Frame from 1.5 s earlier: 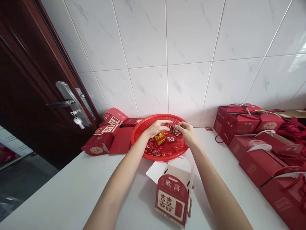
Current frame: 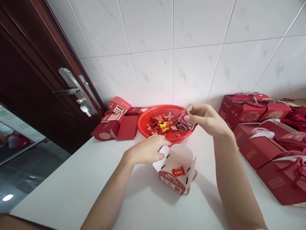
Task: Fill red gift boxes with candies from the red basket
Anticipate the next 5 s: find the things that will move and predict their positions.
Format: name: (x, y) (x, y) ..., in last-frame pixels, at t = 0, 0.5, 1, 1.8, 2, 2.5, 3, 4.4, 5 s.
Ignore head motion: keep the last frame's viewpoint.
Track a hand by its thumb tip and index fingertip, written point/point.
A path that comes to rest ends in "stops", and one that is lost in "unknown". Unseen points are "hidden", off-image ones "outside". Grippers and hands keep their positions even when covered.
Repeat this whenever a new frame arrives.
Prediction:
red gift box with tan rope handles: (177, 172) (175, 174) (174, 176) (172, 181) (171, 179) (171, 177) (178, 181) (191, 181) (245, 125)
handful of red wrapped candies: (184, 118) (180, 141) (172, 175) hidden hidden hidden hidden hidden hidden
left hand: (163, 155)/(170, 153) (169, 178)/(168, 159) (167, 180)/(173, 155) (174, 179)/(172, 167) (171, 176)/(168, 162) (167, 169)/(169, 161) (177, 174)/(174, 165) (197, 157)/(197, 136) (184, 139)/(186, 130)
right hand: (183, 117)/(185, 119) (177, 147)/(174, 151) (176, 152)/(171, 152) (181, 168)/(180, 170) (184, 169)/(180, 170) (194, 172)/(189, 169) (217, 159)/(214, 160) (192, 147)/(197, 150) (273, 83)/(283, 88)

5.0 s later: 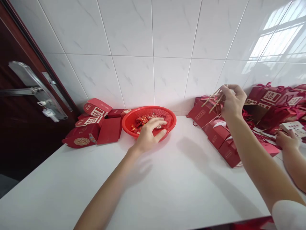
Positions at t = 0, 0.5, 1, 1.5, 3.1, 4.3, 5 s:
red gift box with tan rope handles: (205, 113) (218, 111) (215, 117) stops
red gift box with red cord handles and round gold emblem: (82, 136) (82, 136) (82, 136) (82, 136) (99, 121) (172, 160) (172, 165)
left hand: (167, 130)/(169, 123) (159, 132)/(161, 132) (160, 132)/(161, 133) (159, 132)/(162, 134) (92, 108)/(95, 104) (178, 171)/(176, 180) (175, 176)/(170, 144)
right hand: (218, 87)/(223, 91) (226, 91)/(228, 92) (211, 101)/(217, 101) (209, 106)/(214, 104) (168, 174)/(166, 181) (174, 158)/(171, 150) (185, 156)/(178, 142)

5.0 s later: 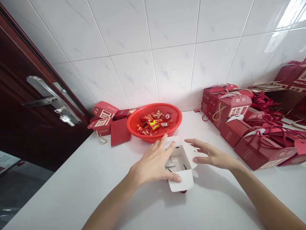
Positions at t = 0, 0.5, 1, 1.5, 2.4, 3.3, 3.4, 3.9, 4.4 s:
red gift box with red cord handles and round gold emblem: (178, 167) (167, 161) (160, 162) stops
left hand: (181, 181)/(175, 145) (171, 169)/(159, 149) (149, 128)/(147, 127) (157, 125)/(158, 123) (156, 128)/(157, 125) (155, 124)/(160, 124) (154, 128)/(160, 126) (156, 130)/(161, 127) (162, 113)/(161, 113)
right hand: (192, 159)/(183, 142) (176, 145)/(176, 146) (174, 114)/(175, 118) (162, 115)/(162, 117) (163, 115)/(163, 116) (163, 113)/(166, 115) (163, 113)/(167, 114) (164, 111)/(167, 113) (163, 110)/(168, 114)

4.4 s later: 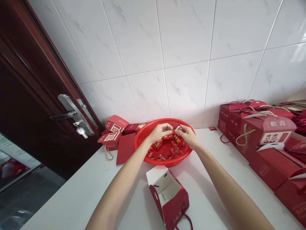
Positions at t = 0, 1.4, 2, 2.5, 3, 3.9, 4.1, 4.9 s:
handful of red and white wrapped candies: (178, 130) (180, 130) (180, 129) (180, 129) (180, 129) (181, 128) (182, 127) (184, 126)
right hand: (174, 129)/(180, 133) (176, 130)/(182, 134) (176, 129)/(182, 133) (176, 129)/(181, 133) (176, 129)/(182, 133) (177, 125)/(181, 130) (177, 124)/(180, 129) (181, 122)/(182, 125)

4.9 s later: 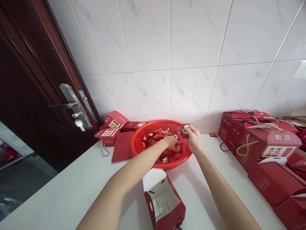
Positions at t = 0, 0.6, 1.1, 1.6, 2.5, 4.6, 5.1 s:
red gift box with red cord handles and round gold emblem: (164, 203) (164, 203) (164, 203) (164, 203) (164, 203) (163, 229) outside
handful of red and white wrapped candies: (185, 130) (186, 130) (185, 129) (185, 129) (181, 143) (167, 210) (167, 210)
left hand: (177, 153)/(176, 149) (161, 130)/(162, 131) unknown
right hand: (183, 125)/(183, 129) (183, 125)/(183, 129) (182, 126)/(182, 129) (181, 126)/(182, 130) (174, 142)/(176, 147) (170, 213)/(163, 209) (199, 218)/(181, 197)

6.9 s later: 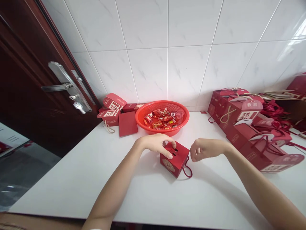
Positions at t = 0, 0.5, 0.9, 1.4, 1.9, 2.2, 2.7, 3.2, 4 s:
red gift box with red cord handles and round gold emblem: (175, 158) (177, 158) (178, 158) (186, 161) (187, 164) (200, 156) (199, 153) (201, 155) (205, 154)
left hand: (171, 159)/(174, 150) (178, 159)/(178, 149) (178, 159)/(178, 149) (189, 147)/(193, 131) (205, 164)/(206, 132) (199, 151)/(202, 126) (194, 152)/(199, 134) (198, 164)/(200, 143) (203, 165)/(198, 134)
right hand: (191, 160)/(193, 162) (194, 155)/(197, 158) (192, 155)/(199, 152) (199, 147)/(198, 144) (182, 143)/(185, 138) (209, 129)/(213, 130) (207, 137)/(207, 132) (205, 154)/(193, 143) (209, 151)/(205, 147)

